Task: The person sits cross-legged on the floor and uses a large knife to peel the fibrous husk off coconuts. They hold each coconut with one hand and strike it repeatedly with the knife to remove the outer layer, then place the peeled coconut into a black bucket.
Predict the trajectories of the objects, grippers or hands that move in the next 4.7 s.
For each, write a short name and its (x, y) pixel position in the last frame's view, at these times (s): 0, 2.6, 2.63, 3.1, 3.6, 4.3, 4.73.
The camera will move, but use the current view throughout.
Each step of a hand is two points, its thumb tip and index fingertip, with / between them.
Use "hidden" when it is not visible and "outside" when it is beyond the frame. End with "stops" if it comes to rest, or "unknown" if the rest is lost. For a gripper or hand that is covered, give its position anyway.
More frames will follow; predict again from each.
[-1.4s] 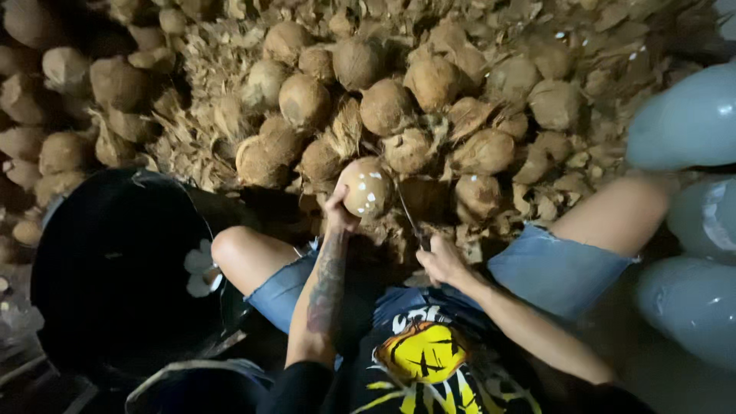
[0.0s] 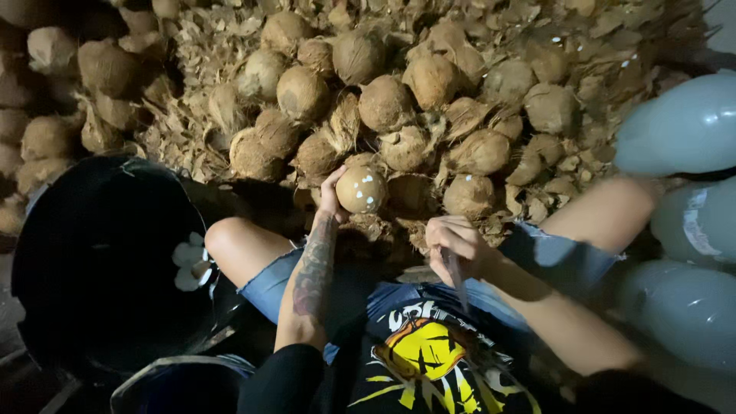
large curved knife: (454, 274) (394, 221) (398, 219) (427, 199) (383, 212) (391, 194) (406, 188)
peeled coconut with many white spots: (361, 189) (357, 188) (359, 191) (353, 186) (357, 185) (354, 170) (349, 176)
left hand: (347, 164)/(361, 166) (330, 177)/(348, 166) (331, 179)/(347, 169) (323, 175)/(351, 168) (332, 166)/(355, 164) (325, 169)/(343, 165) (315, 169)/(341, 160)
right hand: (427, 248)/(433, 243) (412, 266)/(415, 252) (415, 264)/(418, 258) (425, 249)/(433, 265) (399, 252)/(407, 240) (403, 250)/(409, 244) (412, 239)/(415, 225)

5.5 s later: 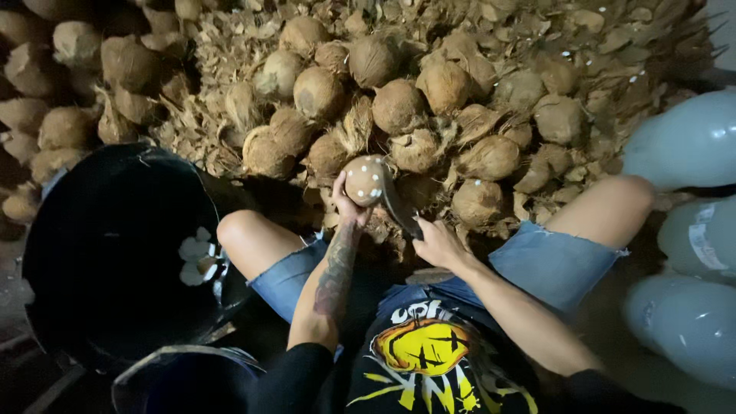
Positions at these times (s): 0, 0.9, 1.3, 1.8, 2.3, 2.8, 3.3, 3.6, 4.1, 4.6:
large curved knife: (394, 207) (470, 113) (468, 114) (550, 167) hidden hidden hidden hidden hidden (493, 119)
peeled coconut with many white spots: (367, 181) (364, 185) (356, 181) (398, 133) (434, 86) (449, 129) (448, 148) (435, 154) (435, 154) hidden
large black bucket: (127, 255) (127, 255) (127, 255) (127, 255) (395, 80) (445, 95) (451, 94) (431, 94) (286, 125) (133, 223)
left hand: (341, 168)/(358, 168) (338, 173)/(356, 169) (328, 172)/(349, 166) (362, 123)/(384, 114) (411, 72)/(416, 93) (381, 145)/(370, 148) (360, 146)/(354, 152) (348, 147)/(341, 151) (268, 188)/(259, 197) (217, 249)/(219, 257)
right hand: (413, 248)/(412, 231) (458, 152)/(468, 144) (468, 153)/(477, 137) (392, 170)/(416, 100) (420, 121)/(435, 47) (446, 154)/(428, 115) (468, 167)/(444, 160) (454, 153)/(453, 152) (406, 129)/(384, 111) (490, 127)/(484, 119)

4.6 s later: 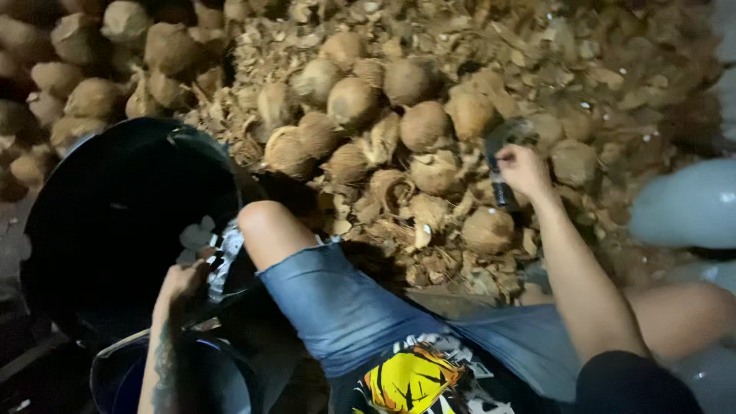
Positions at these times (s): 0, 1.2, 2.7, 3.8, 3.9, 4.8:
large curved knife: (496, 159) (513, 124) (567, 194) (447, 208) (418, 219) (427, 191)
brown fibrous coconut: (425, 127) (425, 127) (387, 203) (390, 217) (390, 222) (414, 221)
large black bucket: (136, 230) (139, 259) stops
left hand: (214, 261)/(215, 270) (263, 102)/(263, 92) (354, 176)/(380, 175) (360, 192)/(376, 188) (361, 192)/(375, 188) (389, 191)/(411, 198)
right hand: (491, 167)/(486, 158) (498, 162)/(506, 160) (459, 244)/(472, 250) (439, 243)/(440, 246) (414, 251)/(421, 254) (406, 242)/(410, 245)

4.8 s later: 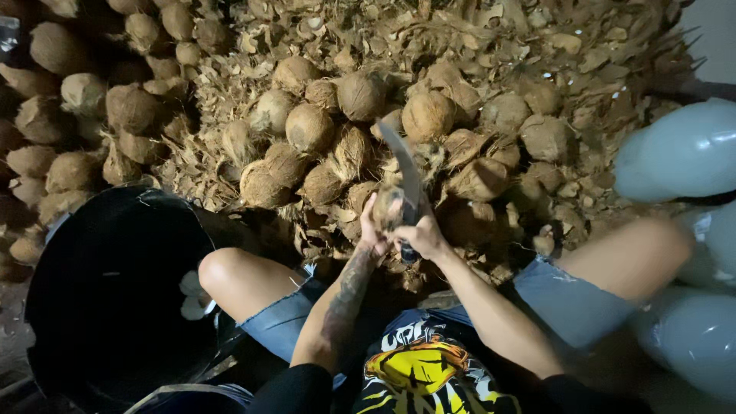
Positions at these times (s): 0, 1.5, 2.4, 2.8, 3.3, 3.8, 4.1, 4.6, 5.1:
large curved knife: (408, 184) (433, 197) (421, 220) (402, 233) (410, 239) (408, 246) (418, 235) (400, 234) (400, 237)
brown fibrous coconut: (391, 212) (368, 195) (372, 203) (369, 207) (374, 212) (375, 215) (372, 198) stops
left hand: (372, 190)/(395, 193) (328, 182)/(358, 178) (348, 193)/(364, 189) (350, 196)/(366, 191) (353, 193)/(366, 189) (353, 197)/(368, 193) (352, 193)/(365, 191) (352, 184)/(370, 188) (351, 193)/(367, 192)
right hand: (394, 236)/(397, 238) (409, 245)/(419, 242) (418, 283)/(424, 291) (418, 288)/(428, 305) (422, 277)/(423, 275) (417, 284)/(423, 279) (411, 276)/(425, 301) (411, 292)/(419, 298) (422, 285)/(425, 285)

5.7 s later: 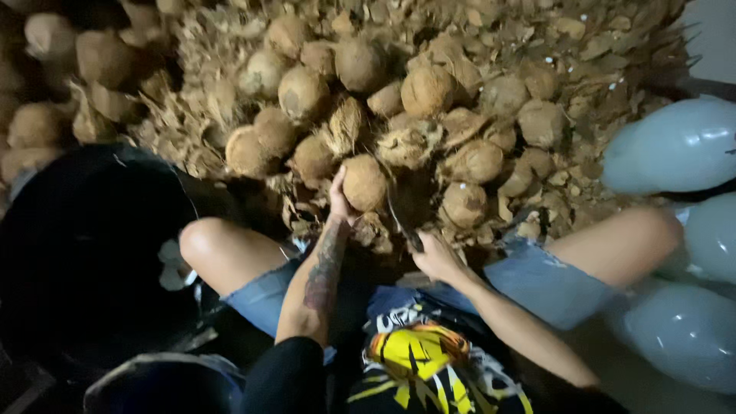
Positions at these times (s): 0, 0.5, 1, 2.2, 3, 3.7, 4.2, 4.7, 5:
large curved knife: (398, 216) (398, 204) (466, 241) (395, 215) (398, 197) (460, 255) (377, 220) (399, 200) (402, 215)
left hand: (344, 167)/(363, 166) (344, 168)/(359, 163) (333, 172)/(359, 167) (333, 167)/(358, 165) (328, 166)/(352, 161) (345, 170)/(363, 166) (347, 166)/(364, 165) (342, 167)/(361, 166) (340, 172)/(357, 165)
right hand: (411, 253)/(413, 248) (410, 253)/(410, 253) (411, 260)/(421, 265) (404, 257)/(409, 246) (406, 247)/(416, 252) (411, 244)/(413, 250) (399, 272)/(404, 274) (413, 254)/(419, 259) (412, 253)/(410, 252)

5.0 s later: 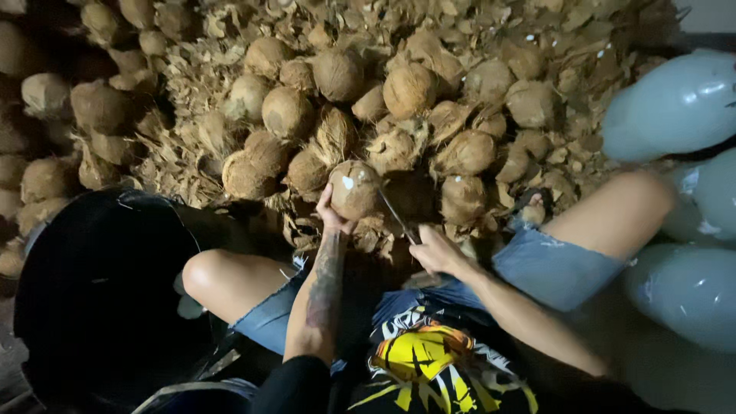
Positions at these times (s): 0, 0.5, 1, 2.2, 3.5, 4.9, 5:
large curved knife: (397, 216) (403, 199) (457, 261) (396, 218) (394, 218) (401, 190) (433, 171)
left hand: (330, 183)/(347, 173) (331, 181)/(352, 177) (330, 179)/(349, 177) (327, 178)/(343, 172) (324, 179)/(341, 176) (310, 178)/(339, 169) (322, 178)/(346, 173)
right hand: (412, 253)/(411, 251) (409, 248)/(415, 257) (410, 271)/(418, 266) (398, 280)/(412, 290) (419, 256)/(420, 255) (408, 248)/(419, 261) (409, 245)/(421, 261)

